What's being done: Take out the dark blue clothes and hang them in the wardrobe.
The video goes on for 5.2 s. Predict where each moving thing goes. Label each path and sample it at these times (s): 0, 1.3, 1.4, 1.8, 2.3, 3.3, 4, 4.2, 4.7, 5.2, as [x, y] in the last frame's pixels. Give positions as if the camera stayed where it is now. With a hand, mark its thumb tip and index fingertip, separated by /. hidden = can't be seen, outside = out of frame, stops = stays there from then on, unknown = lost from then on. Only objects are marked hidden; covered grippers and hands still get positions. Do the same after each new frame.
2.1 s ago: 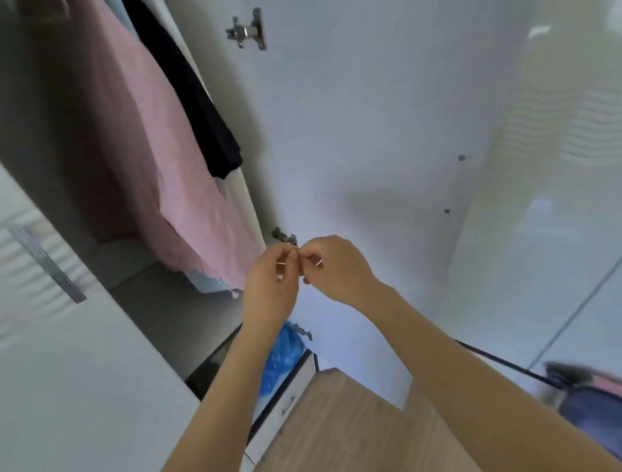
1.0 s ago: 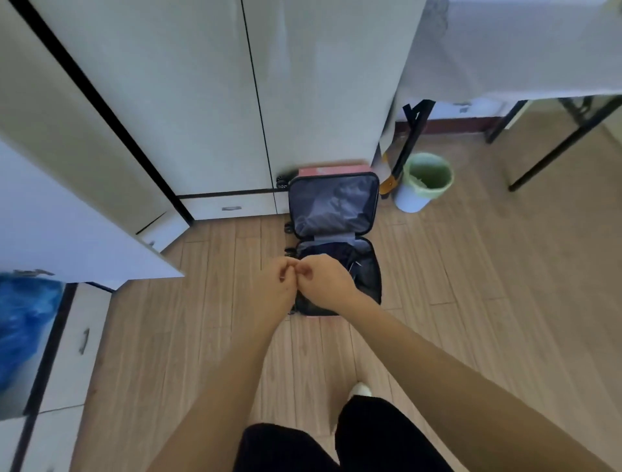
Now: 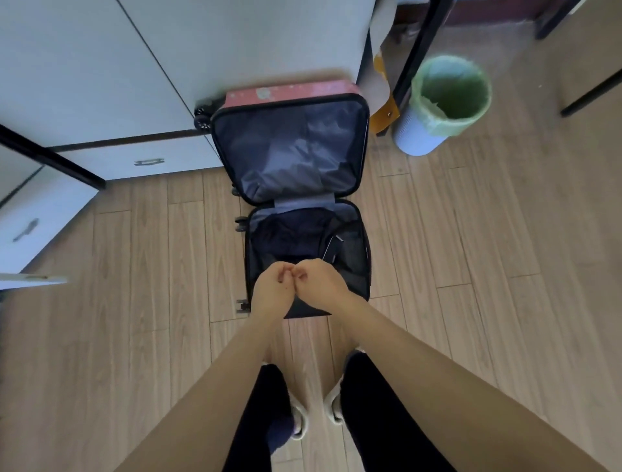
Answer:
dark blue polo shirt: [299, 238] [296, 241] [296, 241] [297, 249] [289, 240] [261, 191] hidden hidden hidden hidden
left hand: [284, 270]/[296, 270] [309, 257]/[307, 253] [302, 250]/[304, 247] [280, 216]/[280, 214] [281, 196]/[279, 196] [207, 54]/[191, 69] unknown
right hand: [295, 273]/[292, 283] [311, 245]/[306, 237] [311, 242]/[307, 231] [304, 226]/[306, 216] [293, 199]/[300, 192] [285, 57]/[289, 47] unknown

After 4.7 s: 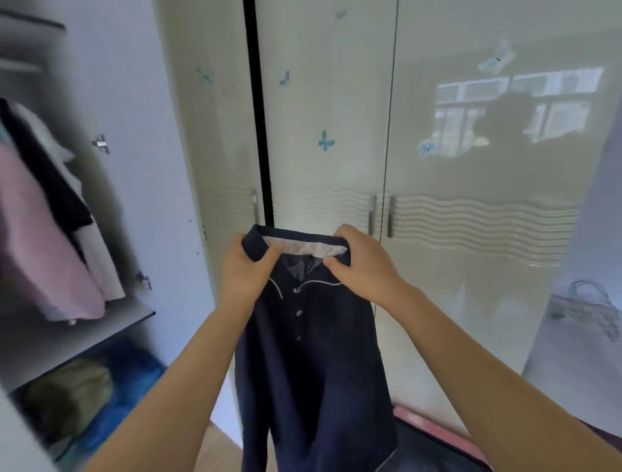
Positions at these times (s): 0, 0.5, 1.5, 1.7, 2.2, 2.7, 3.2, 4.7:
dark blue polo shirt: [316, 365] [157, 368] [1, 299] [12, 278] [17, 254] outside outside [16, 232]
left hand: [280, 239]/[266, 238] [102, 243]/[99, 252] outside outside outside outside outside outside
right hand: [326, 252]/[332, 249] [172, 264]/[193, 264] [6, 221]/[21, 225] [11, 207]/[22, 210] outside/[9, 190] outside outside [7, 157]/[2, 162]

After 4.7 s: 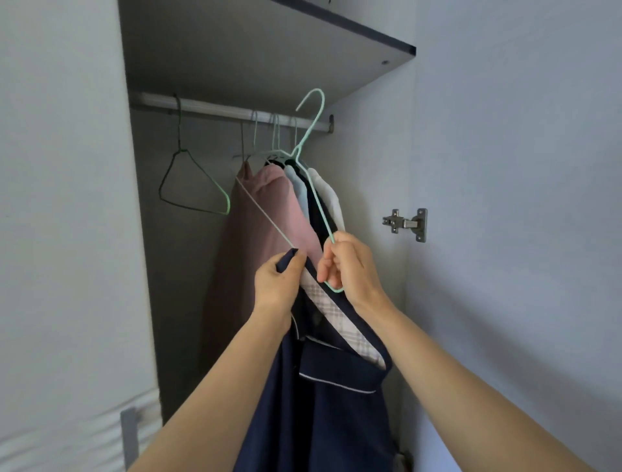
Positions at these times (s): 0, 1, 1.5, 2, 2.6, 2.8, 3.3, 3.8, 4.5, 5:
dark blue polo shirt: [316, 399] [358, 464] [348, 442] [347, 432] [337, 419] [335, 422] [334, 421] [351, 418] [392, 432] [388, 416]
mint green wire hanger: [289, 202] [376, 231] [379, 211] [361, 257] [353, 291] [352, 302] [359, 319] [366, 296] [381, 263] [374, 278]
left hand: [304, 251]/[308, 259] [339, 294]/[344, 304] [324, 258]/[330, 270] [311, 242]/[314, 260] [286, 256]/[287, 250] [280, 258]/[286, 248] [279, 261]/[285, 252] [299, 264]/[282, 256] [412, 385]/[400, 348] [368, 298]/[366, 300]
right hand: [332, 252]/[327, 262] [411, 188]/[392, 188] [432, 172]/[421, 202] [399, 224]/[401, 251] [393, 261]/[394, 293] [386, 275]/[387, 307] [388, 296]/[388, 322] [391, 261]/[383, 283] [407, 225]/[391, 238] [389, 259]/[384, 263]

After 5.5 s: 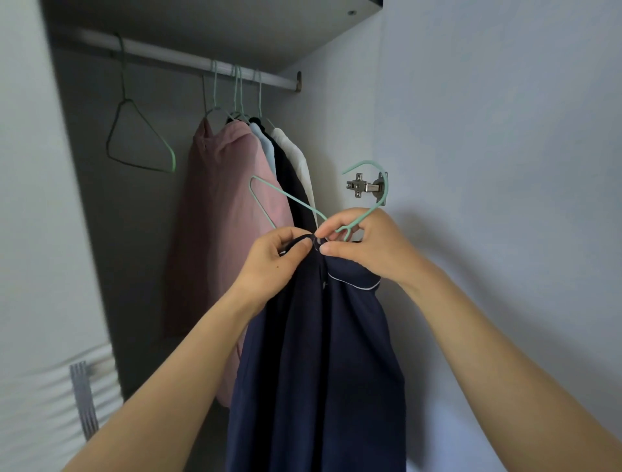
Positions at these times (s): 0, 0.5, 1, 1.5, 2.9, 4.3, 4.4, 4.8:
dark blue polo shirt: [321, 360] [323, 360] [321, 359] [321, 358] [318, 361] [313, 380] [315, 378] [291, 368]
mint green wire hanger: [321, 234] [322, 233] [326, 233] [325, 236] [320, 240] [326, 253] [324, 250] [323, 263]
left hand: [307, 239]/[319, 241] [299, 244]/[298, 239] [316, 245]/[313, 240] [319, 250]/[313, 249] [305, 245]/[306, 250] [278, 279]/[260, 261] [263, 266]/[257, 268] [250, 224]/[249, 226]
right hand: [319, 248]/[315, 236] [324, 245]/[317, 237] [324, 243]/[322, 236] [325, 247]/[321, 245] [310, 249]/[311, 246] [333, 221]/[329, 225] [340, 215]/[328, 221] [347, 239]/[331, 223]

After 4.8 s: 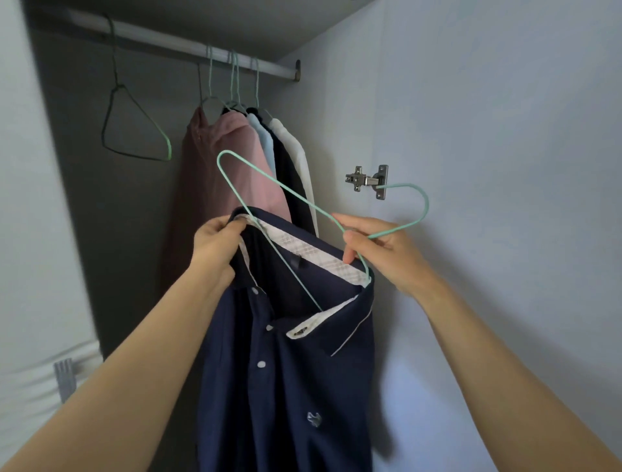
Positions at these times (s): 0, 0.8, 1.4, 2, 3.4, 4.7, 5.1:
dark blue polo shirt: [287, 365] [293, 357] [320, 386] [350, 376] [361, 345] [360, 350] [356, 358]
mint green wire hanger: [321, 258] [323, 273] [323, 268] [355, 238] [376, 204] [376, 211] [363, 221]
left hand: [245, 216]/[244, 219] [220, 204]/[224, 196] [272, 235]/[282, 222] [295, 223]/[296, 219] [284, 229]/[271, 182] [266, 199]/[282, 198] [286, 210]/[300, 221]
right hand: [346, 233]/[330, 216] [342, 273]/[328, 270] [303, 244]/[311, 262] [343, 198]/[351, 215] [441, 195]/[437, 201] [430, 212]/[437, 199] [406, 214]/[413, 203]

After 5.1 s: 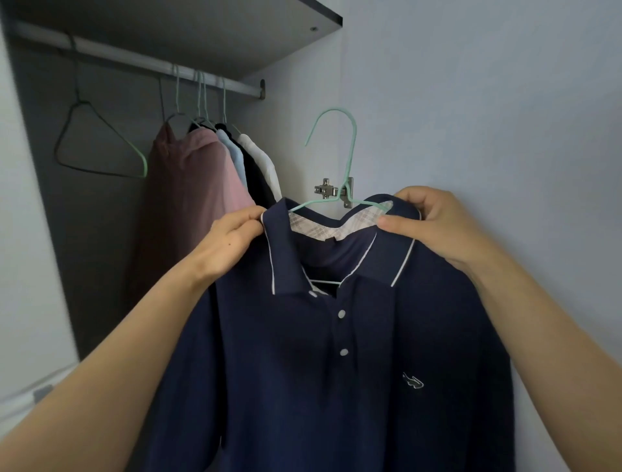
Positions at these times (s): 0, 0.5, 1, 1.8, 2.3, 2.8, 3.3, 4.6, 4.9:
dark blue polo shirt: [340, 350] [321, 345] [308, 333] [217, 289] [220, 252] [216, 224] [217, 226] [152, 272] [152, 272]
mint green wire hanger: [338, 229] [303, 225] [275, 205] [188, 144] [175, 124] [157, 101] [152, 122] [128, 139] [128, 139]
left hand: [268, 222]/[281, 231] [230, 201]/[243, 207] [206, 205]/[220, 205] [209, 175]/[185, 158] [206, 166]/[175, 150] [196, 152]/[169, 129] [190, 171]/[170, 147] [213, 240]/[193, 198] [241, 289]/[247, 255]
right hand: [374, 221]/[380, 211] [382, 236]/[366, 233] [341, 197]/[330, 199] [254, 143]/[256, 148] [223, 121]/[222, 120] [188, 92]/[189, 91] [179, 113]/[179, 118] [197, 204]/[203, 188] [235, 272]/[234, 270]

